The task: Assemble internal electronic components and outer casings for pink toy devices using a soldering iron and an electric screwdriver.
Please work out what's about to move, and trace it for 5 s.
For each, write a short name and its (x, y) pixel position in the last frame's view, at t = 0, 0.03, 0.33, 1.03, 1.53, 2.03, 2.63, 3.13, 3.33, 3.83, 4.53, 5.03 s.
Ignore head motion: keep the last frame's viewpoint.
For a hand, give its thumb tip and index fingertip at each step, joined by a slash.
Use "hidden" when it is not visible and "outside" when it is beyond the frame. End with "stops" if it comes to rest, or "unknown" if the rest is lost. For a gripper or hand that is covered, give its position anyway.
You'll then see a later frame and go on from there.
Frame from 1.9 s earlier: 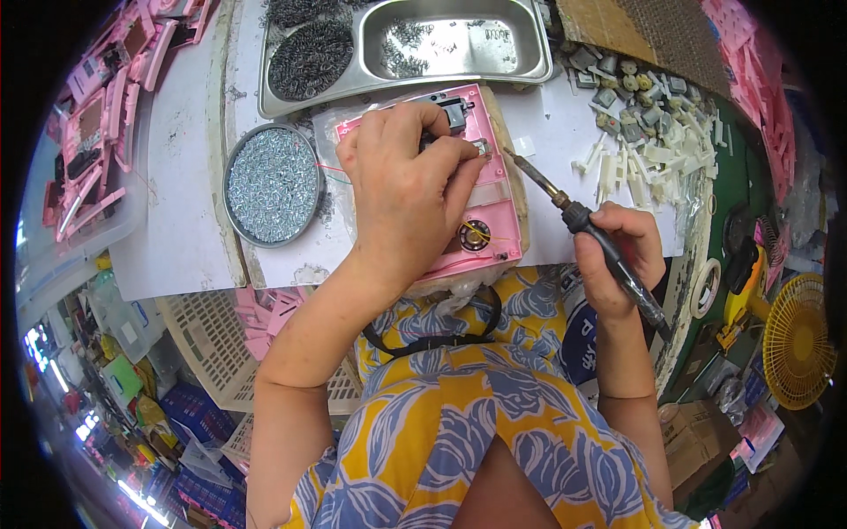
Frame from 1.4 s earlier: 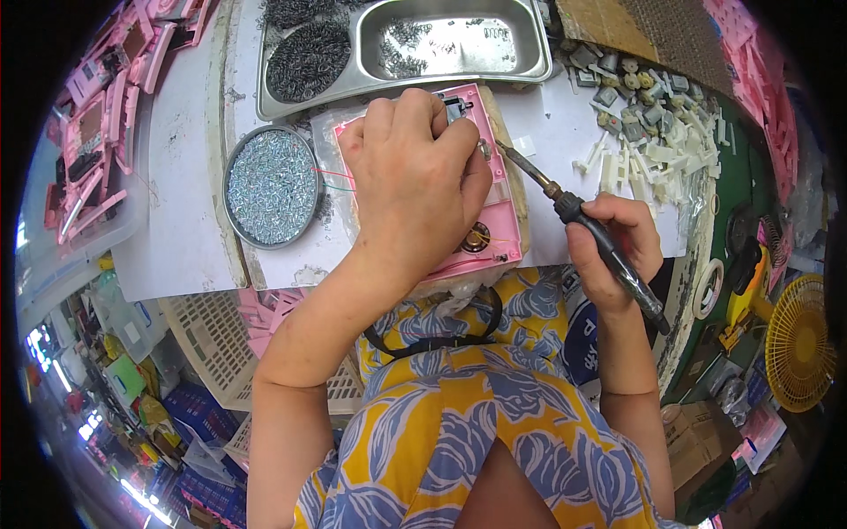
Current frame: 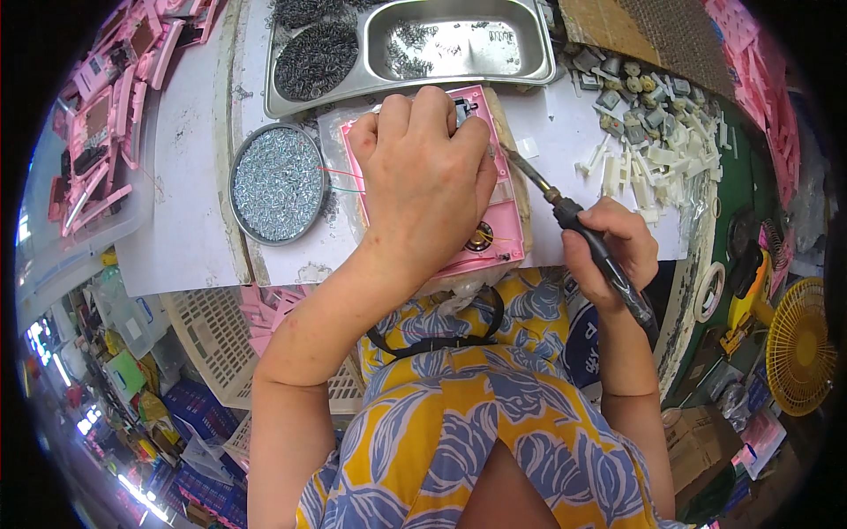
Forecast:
black-handled soldering iron: (578, 226) (581, 225) (592, 225) (630, 198) (499, 125) (491, 146) (510, 149) (566, 201) (552, 209) (543, 207) (556, 205) (550, 200)
left hand: (479, 153)/(471, 146) (478, 153)/(470, 146) (478, 156)/(471, 147) (392, 179)/(384, 165) (439, 169)/(439, 163) (435, 172)/(429, 166) (426, 164)/(418, 158) (417, 155)/(403, 155) (417, 154)/(404, 154) (416, 154)/(403, 152) (416, 152)/(404, 152) (422, 150)/(408, 150)
right hand: (556, 232)/(581, 214) (561, 233)/(586, 216) (573, 233)/(600, 211) (622, 208)/(650, 186) (465, 146)/(462, 79) (444, 156)/(443, 95) (462, 159)/(471, 100) (535, 205)/(553, 168) (523, 209)/(535, 175) (507, 212)/(519, 177) (533, 216)/(538, 182) (517, 205)/(519, 175)

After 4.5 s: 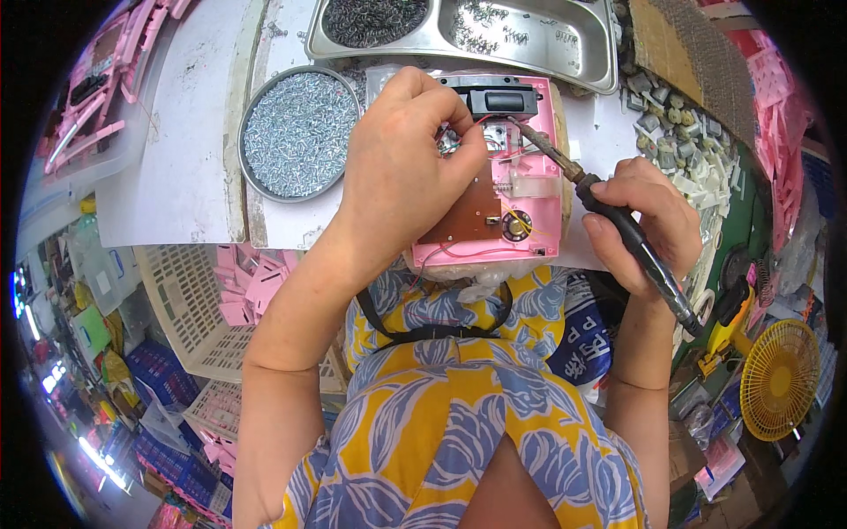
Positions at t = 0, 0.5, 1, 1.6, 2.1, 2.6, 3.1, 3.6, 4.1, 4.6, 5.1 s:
black-handled soldering iron: (609, 212) (603, 205) (602, 199) (649, 223) (658, 216) (669, 223) (668, 249) (625, 282) (620, 277) (646, 281) (628, 283)
left hand: (470, 128)/(458, 126) (476, 128)/(462, 125) (478, 126)/(465, 126) (476, 126)/(463, 125) (471, 129)/(457, 125) (490, 184)/(489, 165) (507, 214)/(512, 202) (508, 211)/(511, 201) (509, 212)/(512, 205) (504, 215)/(513, 207) (493, 236)/(499, 226)
right hand: (582, 217)/(599, 187) (568, 204)/(579, 176) (565, 197)/(574, 169) (632, 235)/(655, 201) (638, 226)/(663, 194) (650, 230)/(675, 199) (655, 260)/(674, 231) (597, 290)/(607, 263) (595, 285)/(603, 259) (635, 290)/(645, 261) (606, 291)/(615, 265)

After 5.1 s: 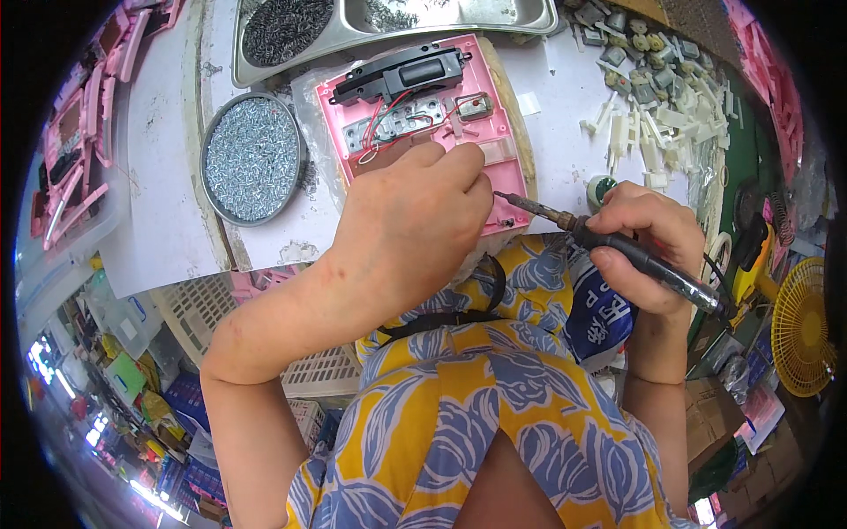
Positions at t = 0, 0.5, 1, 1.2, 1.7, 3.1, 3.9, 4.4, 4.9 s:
black-handled soldering iron: (609, 245) (610, 241) (657, 240) (671, 243) (675, 230) (797, 256) stops
left hand: (456, 216)/(459, 204) (453, 211)/(476, 188) (455, 213)/(465, 198) (455, 210)/(471, 189) (457, 129)/(456, 99) (394, 145)/(422, 117) (434, 217)/(464, 131) (427, 212)/(450, 132) (390, 226)/(423, 139)
right hand: (592, 256)/(597, 224) (583, 248)/(585, 218) (652, 252)/(657, 212) (666, 258)/(673, 219) (669, 244)/(677, 206) (776, 273)/(769, 243) (509, 115)/(527, 105) (491, 114)/(501, 111) unknown

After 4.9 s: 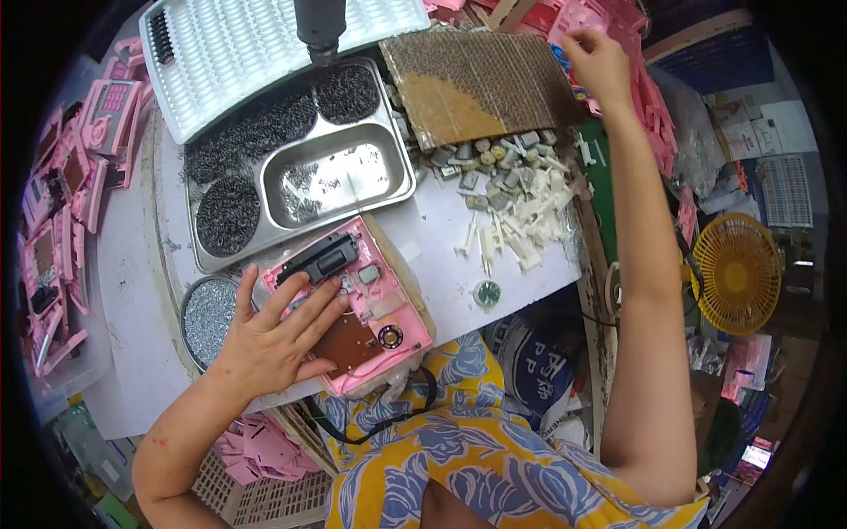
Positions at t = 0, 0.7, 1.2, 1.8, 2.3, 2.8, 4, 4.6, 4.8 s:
pink back cover with slot: hidden (631, 32) (353, 298) (340, 309) (314, 332) (337, 294) (346, 299) stops
grey electric screwdriver: (320, 24) hidden hidden hidden hidden hidden outside (578, 228) (567, 229)
left hand: (333, 365)/(339, 300) (362, 371)/(371, 281) (326, 342)/(265, 279) (320, 358)/(296, 326) (309, 386)/(286, 384) (354, 383)/(334, 380) (231, 315)/(223, 328) (330, 364)/(325, 357) (334, 362)/(326, 360)
right hand: (554, 39)/(562, 39) (673, 65)/(676, 52) (415, 310)/(420, 242) (393, 320)/(372, 269) (346, 303)/(313, 270) (361, 372)/(319, 358) (158, 55)/(176, 34) (279, 471)/(257, 413) (270, 459)/(264, 401)

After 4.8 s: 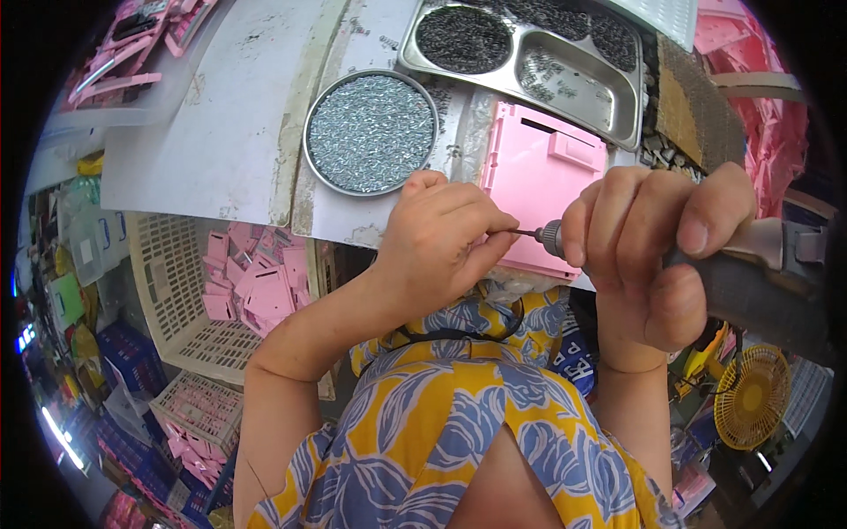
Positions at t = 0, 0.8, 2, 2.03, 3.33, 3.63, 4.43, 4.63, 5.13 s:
grey electric screwdriver: (721, 264) (718, 343) (735, 271) (735, 269) (761, 295) (765, 282) (735, 141) (763, 199) (723, 154)
left hand: (503, 239)/(503, 232) (424, 142)/(397, 151) (431, 128)/(427, 117) (403, 117)/(397, 106) (546, 256)/(563, 243) (538, 254)/(553, 236) (430, 146)/(406, 150) (523, 197)/(528, 191) (492, 175)/(487, 160)
right hand: (685, 287)/(696, 220) (671, 338)/(693, 305) (699, 250)/(714, 228) (691, 238)/(707, 219) (762, 337)/(764, 284) (748, 313)/(749, 267) (680, 111)/(685, 99) (780, 223)/(766, 168) (711, 166)/(695, 122)

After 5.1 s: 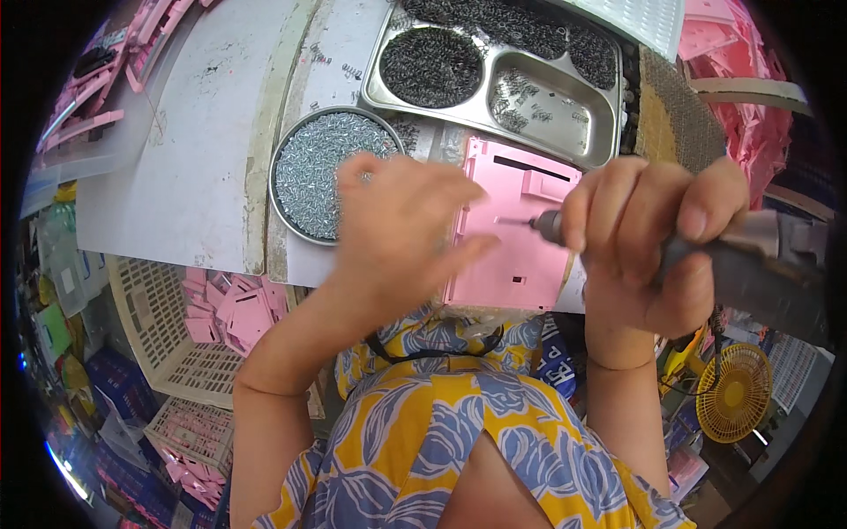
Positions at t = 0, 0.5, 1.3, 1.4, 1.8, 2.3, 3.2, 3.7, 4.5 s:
grey electric screwdriver: (715, 258) (660, 150) (637, 138) (673, 205) (658, 288) (621, 213) (606, 362) (701, 448) (755, 369)
left hand: (468, 217)/(462, 204) (363, 167)/(353, 173) (439, 210)/(434, 202) (451, 215)/(447, 207) (467, 236)/(461, 224) (431, 215)/(407, 227) (382, 251)/(400, 221) (574, 183)/(579, 170) (240, 282)/(236, 273)
right hand: (699, 272)/(692, 215) (559, 109)/(570, 87) (490, 124)/(513, 87) (644, 195)/(609, 114) (622, 290)/(613, 197) (459, 208)/(509, 175) (494, 374)/(525, 313) (653, 471)/(673, 411) (752, 394)/(759, 318)

